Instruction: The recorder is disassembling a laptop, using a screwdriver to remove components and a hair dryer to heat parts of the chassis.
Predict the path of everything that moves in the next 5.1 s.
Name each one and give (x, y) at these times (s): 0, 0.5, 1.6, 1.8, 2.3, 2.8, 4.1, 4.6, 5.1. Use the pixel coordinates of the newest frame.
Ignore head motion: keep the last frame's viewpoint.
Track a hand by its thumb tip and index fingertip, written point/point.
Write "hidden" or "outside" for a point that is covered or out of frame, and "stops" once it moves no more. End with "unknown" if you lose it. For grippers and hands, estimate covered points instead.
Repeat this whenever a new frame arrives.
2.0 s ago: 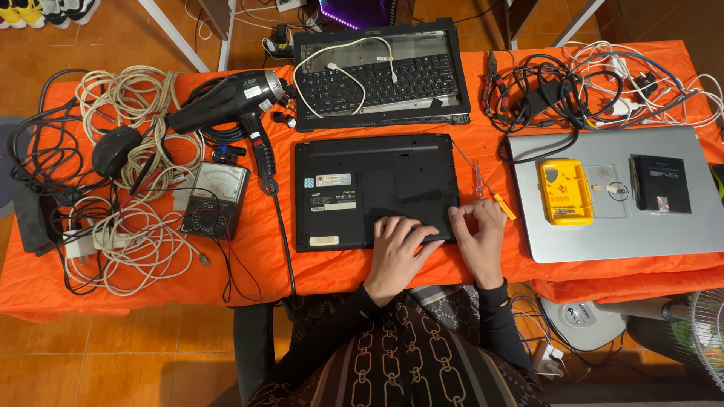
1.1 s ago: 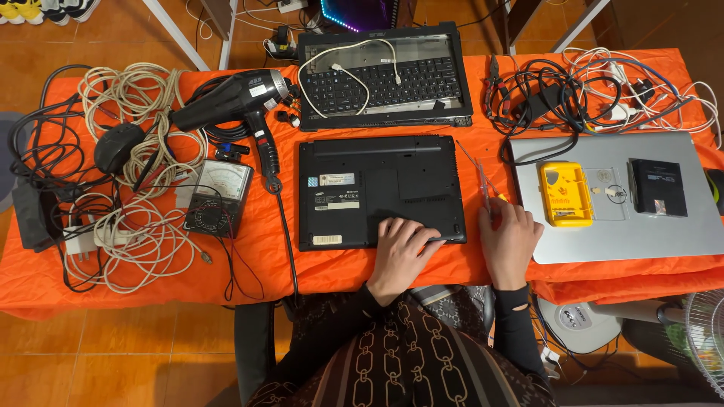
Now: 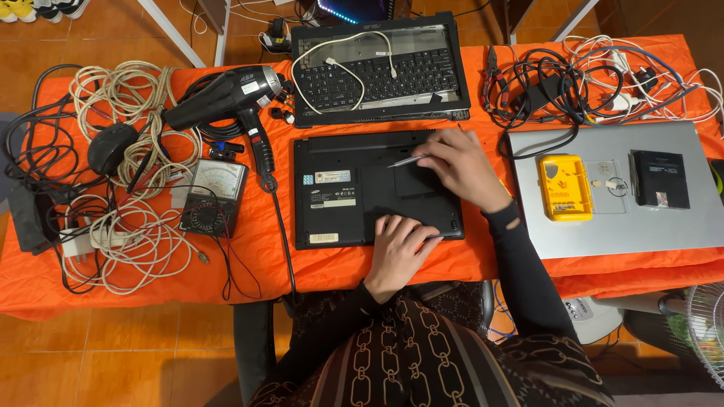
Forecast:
small red-handled pry tool: (409, 159) (405, 169) (414, 181) (409, 186) (419, 177) (419, 180) (416, 187) stops
left hand: (439, 239)/(433, 234) (436, 236)/(431, 230) (438, 236)/(437, 229) (439, 236)/(438, 229) (441, 237)/(442, 226) (437, 241)/(453, 228) (448, 239)/(462, 226) (459, 236)/(456, 225) (458, 237)/(450, 222)
right hand: (422, 162)/(420, 151) (414, 169)/(417, 161) (416, 182)/(417, 171) (412, 191)/(414, 179) (426, 176)/(427, 165) (425, 180)/(427, 170) (422, 190)/(419, 181) stops

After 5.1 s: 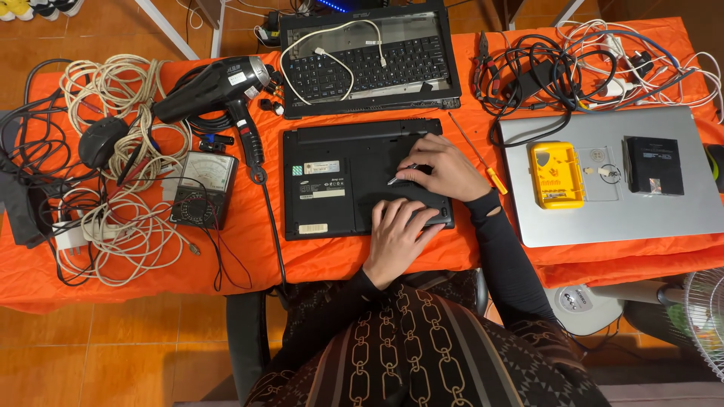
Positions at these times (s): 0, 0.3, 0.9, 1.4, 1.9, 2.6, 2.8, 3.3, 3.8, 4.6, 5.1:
black L-shaped laptop cover panel: (390, 191) (390, 191) (390, 191) (390, 191) (390, 191) (390, 191) (409, 189) (392, 199) (415, 196) (352, 123) (346, 74)
small red-handled pry tool: (396, 179) (402, 159) (453, 122) (451, 122) (451, 125) (457, 144) stops
left hand: (440, 226)/(431, 212) (439, 226)/(430, 208) (440, 229)/(424, 181) (443, 227)/(426, 182) (441, 228)/(428, 181) (442, 237)/(422, 175) (409, 244)/(382, 173) (391, 246)/(350, 175) (364, 251)/(326, 188) (328, 136)/(332, 109) (327, 158)/(327, 121)
right hand: (399, 179)/(402, 169) (413, 168)/(407, 155) (453, 129)/(460, 125) (448, 134)/(456, 126) (451, 126)/(455, 123) (430, 188)/(427, 173) (434, 188)/(430, 176) (439, 191)/(434, 184) (476, 179)/(471, 175) (425, 120)/(419, 114) (422, 119)/(416, 113)

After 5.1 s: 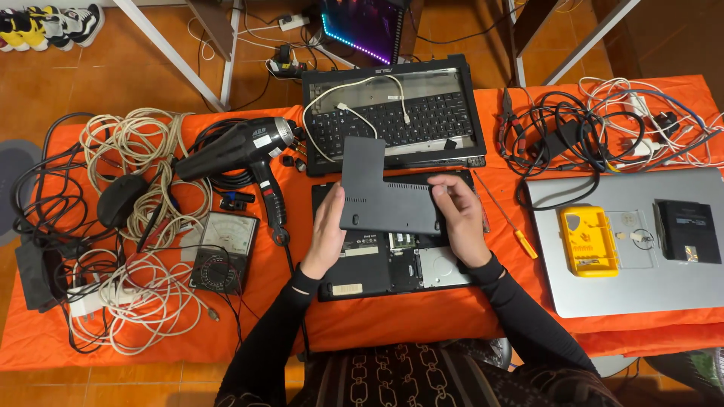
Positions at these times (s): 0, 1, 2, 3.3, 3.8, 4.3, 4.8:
black L-shaped laptop cover panel: (384, 200) (372, 203) (370, 187) (372, 186) stops
left hand: (340, 218)/(342, 187) (341, 211)/(342, 185) (319, 196)/(342, 180) (325, 195)/(337, 185) stops
right hand: (438, 189)/(432, 182) (421, 194)/(415, 187) (428, 194)/(413, 194) (434, 193)/(419, 196) (435, 194)/(419, 194) stops

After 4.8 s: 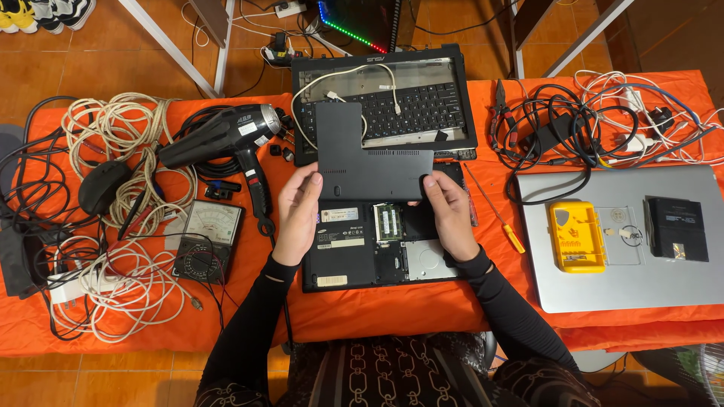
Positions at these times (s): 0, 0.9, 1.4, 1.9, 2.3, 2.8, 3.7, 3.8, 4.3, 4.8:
black L-shaped laptop cover panel: (364, 168) (364, 167) (362, 165) (362, 164) (355, 162) (332, 186) (329, 189) (328, 189) (327, 195) (329, 198)
left hand: (315, 178)/(325, 164) (316, 178)/(324, 163) (314, 177)/(323, 161) (315, 177)/(322, 162) (328, 185)/(311, 150) (319, 189)/(303, 146) (315, 203)/(314, 144) (314, 200)/(311, 143) (324, 212)/(312, 146) (326, 218)/(318, 146)
right hand: (428, 179)/(411, 177) (427, 178)/(409, 179) (419, 184)/(408, 180) (418, 185)/(409, 180) (412, 193)/(406, 189) (392, 226)/(383, 206) (382, 250)/(372, 223) (379, 251)/(369, 224) (391, 222)/(379, 205) (387, 227)/(373, 231)

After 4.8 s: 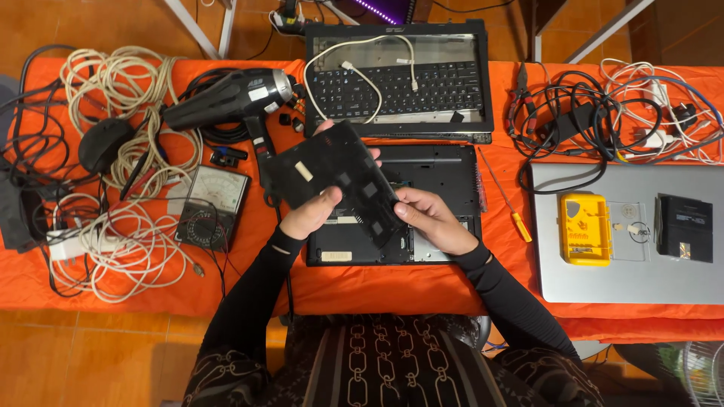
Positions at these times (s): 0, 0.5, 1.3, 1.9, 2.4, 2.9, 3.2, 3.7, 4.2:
black L-shaped laptop cover panel: (340, 174) (348, 170) (168, 101) (156, 109) (210, 96) (252, 109) (265, 110) (304, 128) (316, 140)
black hair dryer: (238, 96) (238, 96) (238, 96) (238, 76) (396, 108) (417, 141) (424, 140) (439, 134) (457, 128)
left hand: (339, 193)/(333, 118) (336, 190)/(380, 159) (151, 113)/(200, 74) (136, 127)/(167, 79) (200, 113)/(235, 75) (257, 122)/(271, 88) (278, 129)/(268, 89) (307, 150)/(308, 107) (323, 159)/(326, 119)
right hand: (397, 208)/(381, 211) (397, 204)/(383, 208) (281, 126)/(282, 105) (237, 111)/(247, 111) (391, 153)/(397, 151) (406, 184)/(412, 180) (410, 185)/(415, 181) (417, 181)/(421, 177) (427, 175)/(431, 169)

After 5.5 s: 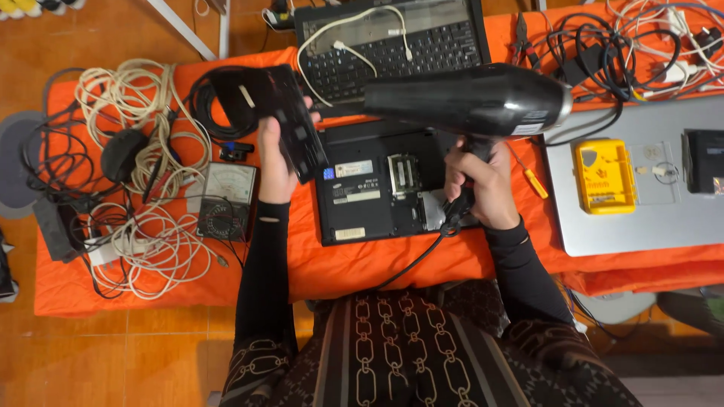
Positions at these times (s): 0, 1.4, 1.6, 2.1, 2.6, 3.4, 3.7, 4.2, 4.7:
black hair dryer: (484, 102) (587, 164) (590, 154) (596, 149) (534, 167) (509, 174) (488, 177) (437, 157) (422, 152)
left hand: (268, 120)/(291, 97) (392, 25)/(390, 33) (342, 63)/(343, 50) (282, 83)/(288, 70) (289, 87)/(293, 74) stops
right hand: (454, 157)/(459, 147) (530, 200)/(539, 200) (528, 188)/(536, 193) (538, 180)/(549, 175) (500, 187)/(512, 164) (483, 192)/(497, 167) (457, 193)/(472, 168) (421, 176)/(432, 154) (412, 174)/(420, 152)

